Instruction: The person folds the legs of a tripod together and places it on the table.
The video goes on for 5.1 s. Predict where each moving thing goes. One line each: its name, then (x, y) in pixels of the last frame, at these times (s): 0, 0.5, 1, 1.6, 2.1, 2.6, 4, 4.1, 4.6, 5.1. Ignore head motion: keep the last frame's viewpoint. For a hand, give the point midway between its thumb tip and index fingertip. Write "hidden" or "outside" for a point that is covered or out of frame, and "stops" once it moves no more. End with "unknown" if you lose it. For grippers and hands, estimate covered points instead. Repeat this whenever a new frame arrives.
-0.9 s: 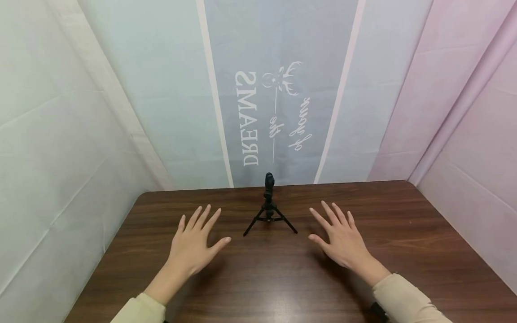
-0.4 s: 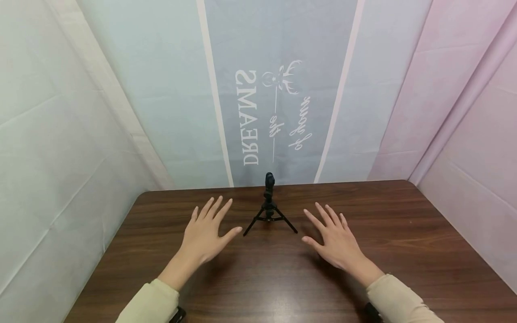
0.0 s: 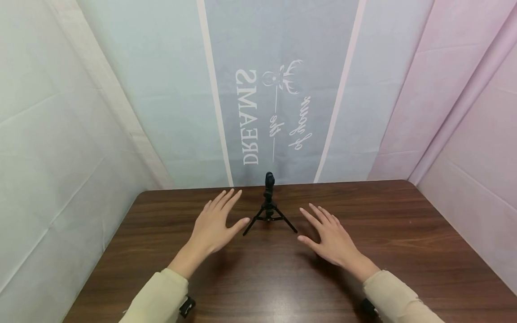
left hand: (247, 205) (255, 196) (265, 188) (273, 181) (277, 182) (280, 182) (278, 179) stops
right hand: (304, 225) (301, 225) (296, 224) (295, 223) (294, 228) (294, 230) (292, 230) (292, 230) (288, 227) (285, 225)

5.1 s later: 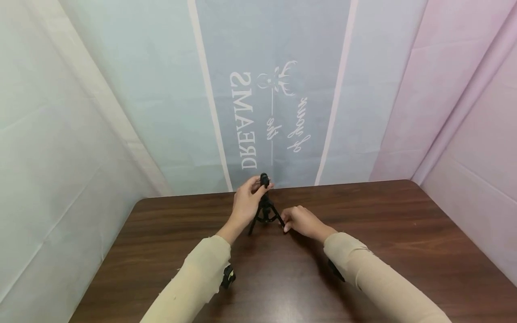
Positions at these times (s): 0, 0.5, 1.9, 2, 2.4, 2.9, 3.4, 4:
small black tripod: (265, 203) (265, 200) (260, 199) (258, 199) (250, 197) (255, 205) (256, 213) (259, 217)
left hand: (273, 182) (272, 181) (264, 177) (258, 176) (237, 179) (237, 198) (236, 215) (243, 222)
right hand: (286, 230) (284, 228) (278, 219) (279, 216) (281, 218) (292, 216) stops

